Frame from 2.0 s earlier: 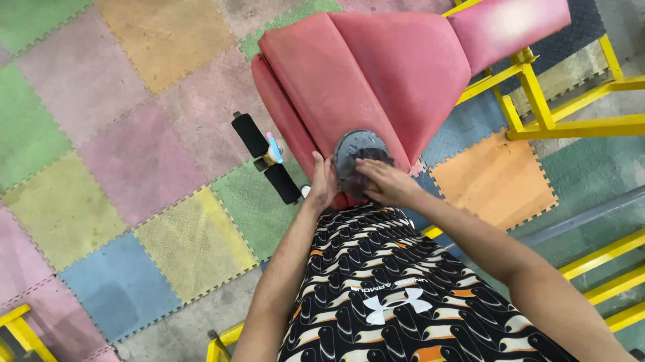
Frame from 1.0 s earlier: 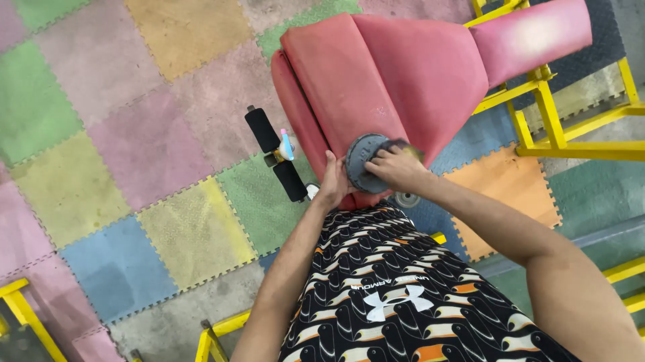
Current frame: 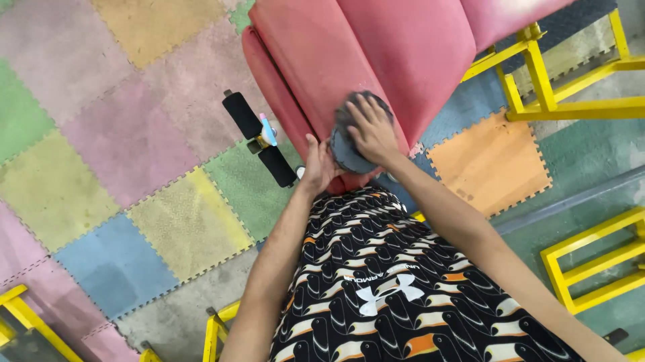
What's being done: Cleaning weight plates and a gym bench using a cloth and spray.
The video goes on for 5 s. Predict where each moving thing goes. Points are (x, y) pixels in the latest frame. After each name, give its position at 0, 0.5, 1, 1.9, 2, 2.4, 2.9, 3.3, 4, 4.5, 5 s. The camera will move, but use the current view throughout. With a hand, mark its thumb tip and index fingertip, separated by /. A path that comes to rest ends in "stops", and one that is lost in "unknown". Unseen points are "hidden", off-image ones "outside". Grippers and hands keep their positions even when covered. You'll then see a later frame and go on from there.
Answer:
dark gray weight plate: (355, 147) (362, 143) (361, 141) (378, 155) (393, 162) (480, 171) (543, 174) (620, 149) outside outside outside
purple and yellow cloth: (363, 114) (385, 125) (376, 82) stops
left hand: (307, 136)/(341, 134) (315, 138)/(343, 134) (345, 148)/(337, 136) (364, 149)/(362, 133) (383, 156)/(381, 138) (468, 169)/(472, 143) (539, 167)/(548, 141) (622, 136)/(636, 118) outside outside outside
right hand: (349, 132)/(350, 104) (387, 144)/(379, 123) (376, 118)/(379, 95) (387, 162)/(400, 145) (404, 165)/(414, 148) (491, 179)/(505, 160) (552, 184)/(555, 181) (629, 160)/(623, 165) outside outside outside

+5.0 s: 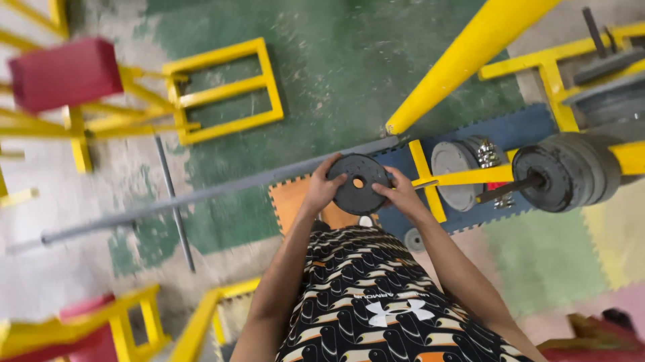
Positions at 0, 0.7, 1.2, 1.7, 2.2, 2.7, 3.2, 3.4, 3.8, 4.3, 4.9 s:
dark gray weight plate: (358, 184) (417, 188) (476, 207) (503, 195) (541, 177) stops
left hand: (344, 176)/(338, 154) (410, 161)/(420, 155) (485, 169)/(480, 177) (503, 158)/(497, 168) (537, 118)/(530, 156) (499, 147)/(491, 163) (477, 238)/(471, 240) (493, 261)/(485, 262) (506, 278)/(497, 277) (452, 249)/(448, 248) (426, 238)/(423, 238)
right hand: (373, 186)/(377, 168) (433, 201)/(429, 198) (490, 220)/(487, 235) (525, 210)/(519, 221) (551, 223)/(536, 201) (529, 238)/(528, 222) (518, 305)/(517, 294) (532, 331)/(528, 320) (525, 324)/(521, 317) (439, 269)/(437, 270) (423, 248)/(432, 254)

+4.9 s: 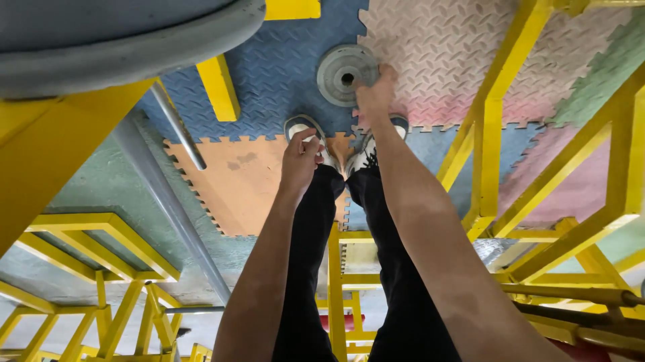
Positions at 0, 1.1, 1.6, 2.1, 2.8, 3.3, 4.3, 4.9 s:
light gray weight plate: (348, 76) outside hidden hidden hidden hidden hidden hidden
left hand: (317, 139)/(317, 132) outside unknown
right hand: (358, 83)/(380, 63) outside unknown

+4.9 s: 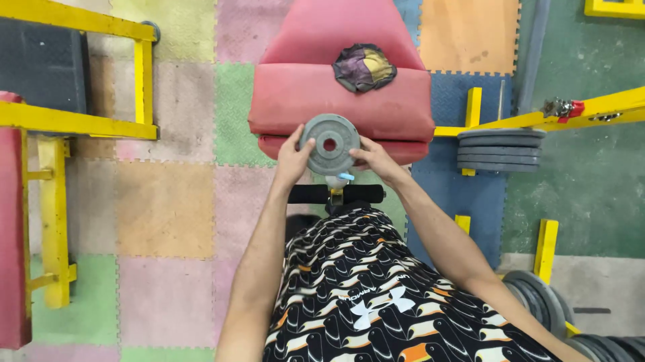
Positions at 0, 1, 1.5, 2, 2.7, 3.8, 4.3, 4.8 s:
light gray weight plate: (330, 145) (302, 113) (300, 108) stops
purple and yellow cloth: (364, 67) (364, 67) (364, 67) (364, 67) (364, 67) (364, 67) (308, 96) (293, 92)
white spray bottle with blue trigger: (339, 180) (335, 178) (330, 179) (335, 163) (265, 141) (224, 113) (234, 111) (238, 106)
left hand: (313, 141)/(301, 124) (271, 98)/(275, 75) (314, 166)/(328, 152) (347, 178)/(356, 145) (289, 110)/(290, 104) (236, 71)/(243, 61) (245, 64)/(252, 56) (249, 60)/(258, 48)
right hand: (350, 152)/(346, 138) (327, 162)/(335, 151) (330, 182)/(334, 174) (335, 165)/(349, 171) (324, 113)/(326, 115) (329, 58)/(351, 39) (287, 81)/(303, 71) (255, 74)/(277, 55)

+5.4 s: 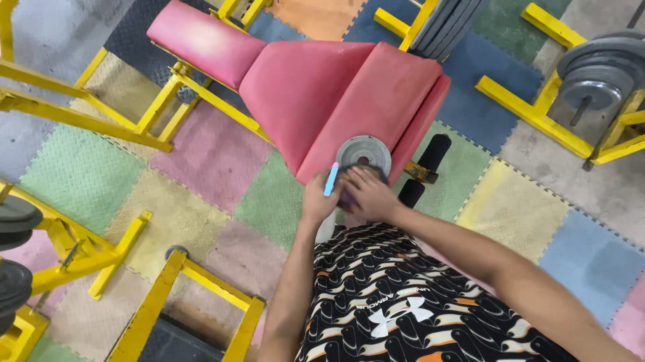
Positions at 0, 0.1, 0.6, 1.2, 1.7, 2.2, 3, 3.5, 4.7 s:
purple and yellow cloth: (360, 187) (367, 189) (353, 161) (359, 144) (350, 140) (339, 158) (362, 142) (353, 164) (349, 138)
white spray bottle with blue trigger: (326, 211) (324, 211) (318, 213) (326, 204) (310, 180) (277, 164) (293, 166) (295, 170) (297, 169)
left hand: (340, 181)/(333, 171) (338, 181)/(332, 174) (334, 183)/(326, 175) (339, 173)/(332, 166) (327, 149)/(321, 141) (302, 143)/(303, 131) (323, 152)/(327, 139) (325, 152)/(326, 130) (325, 149)/(319, 121)
right hand: (352, 201)/(347, 176) (371, 204)/(360, 181) (351, 176)/(347, 152) (348, 154)/(350, 128) (329, 150)/(334, 128) (322, 165)/(323, 140) (348, 142)/(365, 119) (332, 172)/(340, 146) (328, 143)/(338, 118)

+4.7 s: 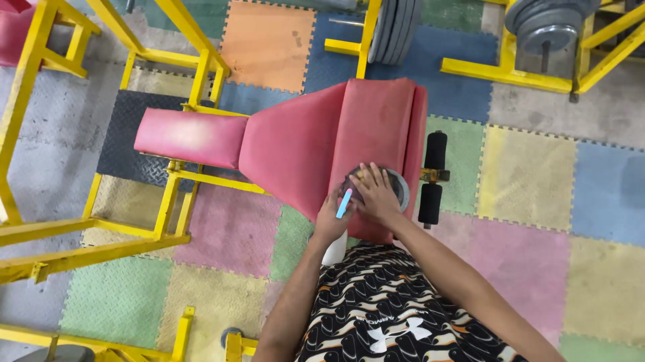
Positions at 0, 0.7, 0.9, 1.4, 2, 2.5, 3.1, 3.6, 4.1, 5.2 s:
light gray weight plate: (384, 192) (384, 192) (384, 192) (384, 192) (382, 196) (378, 169) (371, 188) stops
purple and yellow cloth: (367, 183) (363, 186) (374, 211) (386, 188) (407, 184) (385, 157) (366, 212) (390, 174) (364, 202) (386, 206)
white spray bottle with blue trigger: (337, 235) (337, 232) (338, 233) (342, 235) (356, 229) (360, 207) (330, 236) (329, 239) stops
left hand: (354, 207)/(337, 183) (353, 204)/(340, 181) (354, 203)/(340, 182) (360, 205)/(346, 185) (367, 198)/(364, 183) (369, 178)/(358, 153) (343, 205)/(341, 204) (350, 207)/(347, 209) (336, 212)/(333, 208) (341, 210)/(336, 204)
right hand: (354, 200)/(354, 174) (350, 203)/(345, 181) (365, 231)/(359, 207) (378, 202)/(381, 175) (401, 192)/(403, 181) (396, 169)/(391, 147) (372, 217)/(361, 206) (388, 189)/(392, 160) (348, 224)/(345, 198) (382, 222)/(374, 202)

